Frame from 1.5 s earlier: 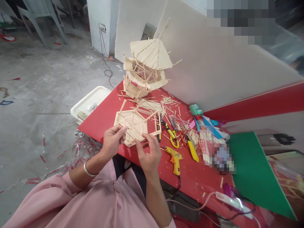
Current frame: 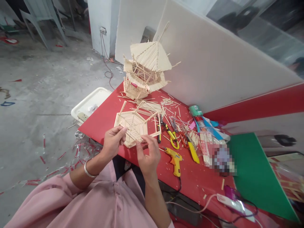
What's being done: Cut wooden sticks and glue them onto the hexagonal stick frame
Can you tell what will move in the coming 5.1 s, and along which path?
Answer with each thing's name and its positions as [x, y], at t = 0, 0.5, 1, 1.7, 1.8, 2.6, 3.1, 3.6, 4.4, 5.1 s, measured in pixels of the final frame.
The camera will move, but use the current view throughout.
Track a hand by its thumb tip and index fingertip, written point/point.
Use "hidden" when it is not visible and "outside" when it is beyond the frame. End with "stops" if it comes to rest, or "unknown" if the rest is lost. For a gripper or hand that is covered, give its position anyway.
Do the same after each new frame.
left hand: [128, 127]/[125, 134] [128, 127]/[125, 134] [127, 128]/[124, 136] [128, 127]/[124, 136] [128, 127]/[124, 136] [127, 128]/[125, 134] [118, 129]/[120, 132] [114, 128]/[113, 131] [111, 133]/[117, 132] [120, 145]/[122, 145]
right hand: [139, 142]/[140, 137] [139, 142]/[141, 137] [139, 142]/[140, 137] [139, 142]/[141, 137] [139, 142]/[141, 137] [139, 142]/[140, 137] [139, 142]/[140, 137] [139, 142]/[141, 137] [140, 158]/[142, 147] [148, 159]/[150, 148]

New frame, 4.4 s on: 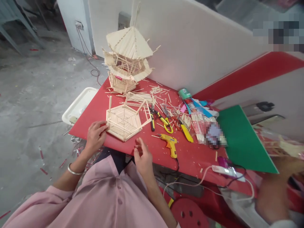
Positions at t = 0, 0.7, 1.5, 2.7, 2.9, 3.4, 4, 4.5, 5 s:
black and yellow pliers: [152, 117] [152, 117] [152, 117] [152, 117] [152, 117] [152, 117] [173, 152] [154, 162] [149, 155]
left hand: [104, 131]/[110, 129] [114, 141]/[116, 140] [139, 147]/[141, 148] [155, 155]/[148, 160] [157, 151]/[156, 154] [162, 142]/[164, 140] [156, 151]/[156, 152] [137, 143]/[139, 139] [148, 161]/[142, 170]
right hand: [137, 149]/[137, 138] [145, 148]/[145, 138] [152, 135]/[151, 129] [171, 147]/[167, 154] [167, 128]/[164, 123] [163, 119]/[161, 118] [173, 166]/[167, 164] [154, 178]/[147, 172] [147, 160]/[142, 168]

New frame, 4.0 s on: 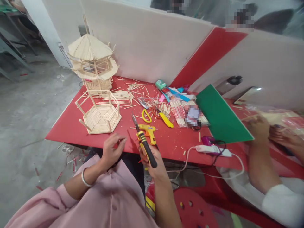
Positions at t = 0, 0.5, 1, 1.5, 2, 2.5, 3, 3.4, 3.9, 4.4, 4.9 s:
yellow hot glue gun: [149, 130] [149, 130] [149, 130] [149, 131] [162, 131] stops
black and yellow pliers: [142, 137] [126, 150] [126, 145] [128, 143] [131, 144] [133, 142] [133, 142] [133, 142] [135, 146] [136, 146] [137, 145]
left hand: [125, 139]/[127, 140] [113, 137]/[116, 133] [125, 151]/[122, 162] [126, 148]/[130, 156] [125, 150]/[122, 156] [132, 145]/[134, 146] [133, 146]/[135, 147] [133, 146]/[135, 147] [134, 141]/[134, 143] stops
right hand: [142, 149]/[139, 149] [126, 165]/[122, 162] [123, 150]/[120, 160] [151, 140]/[154, 135] [139, 152]/[138, 150] [135, 149]/[135, 148] [137, 149]/[136, 149] [138, 149]/[136, 150] [142, 160]/[144, 160] [137, 156]/[136, 156] [151, 152]/[148, 151]

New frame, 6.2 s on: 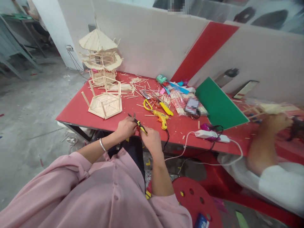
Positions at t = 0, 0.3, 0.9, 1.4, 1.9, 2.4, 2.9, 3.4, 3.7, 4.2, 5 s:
black and yellow pliers: [137, 124] [139, 124] [135, 122] [133, 122] [132, 120] stops
left hand: [135, 127]/[134, 128] [137, 126]/[136, 128] [132, 122]/[135, 123] [131, 122]/[134, 124] [128, 121]/[129, 127] [131, 113]/[127, 121] [133, 117]/[131, 120] [134, 115]/[131, 119] [133, 113]/[130, 119] [134, 116]/[131, 118] [131, 118]/[131, 121]
right hand: [142, 130]/[140, 128] [141, 131]/[140, 129] [128, 133]/[136, 119] [129, 127]/[128, 130] [137, 118]/[135, 121] [135, 118]/[134, 121] [135, 118]/[130, 116] [134, 115]/[133, 120] [133, 118]/[132, 120] [135, 117]/[133, 117] [136, 117]/[133, 119]

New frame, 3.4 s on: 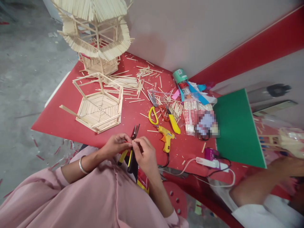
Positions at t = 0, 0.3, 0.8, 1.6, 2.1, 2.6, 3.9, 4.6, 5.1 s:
right hand: [134, 142]/[132, 145] [132, 147]/[131, 149] [136, 145]/[133, 144] [136, 143]/[133, 143] [138, 146]/[135, 147] [138, 147]/[135, 148] [136, 143]/[135, 147] stops

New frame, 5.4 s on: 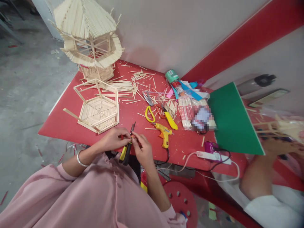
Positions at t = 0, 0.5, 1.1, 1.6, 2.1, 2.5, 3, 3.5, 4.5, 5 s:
left hand: [129, 139]/[130, 141] [129, 137]/[127, 139] [128, 140]/[129, 142] [127, 140]/[128, 142] [124, 143]/[128, 140] [125, 141]/[129, 140] [124, 144]/[129, 142] [124, 142]/[128, 140] [124, 138]/[126, 141] [126, 137]/[125, 140]
right hand: [133, 139]/[131, 134] [130, 141]/[128, 142] [128, 142]/[129, 144] [130, 141]/[128, 140] [130, 139]/[126, 138] [131, 140]/[128, 140] [131, 139]/[128, 135] [131, 138]/[127, 139] [129, 138]/[128, 139] [135, 141]/[133, 146]

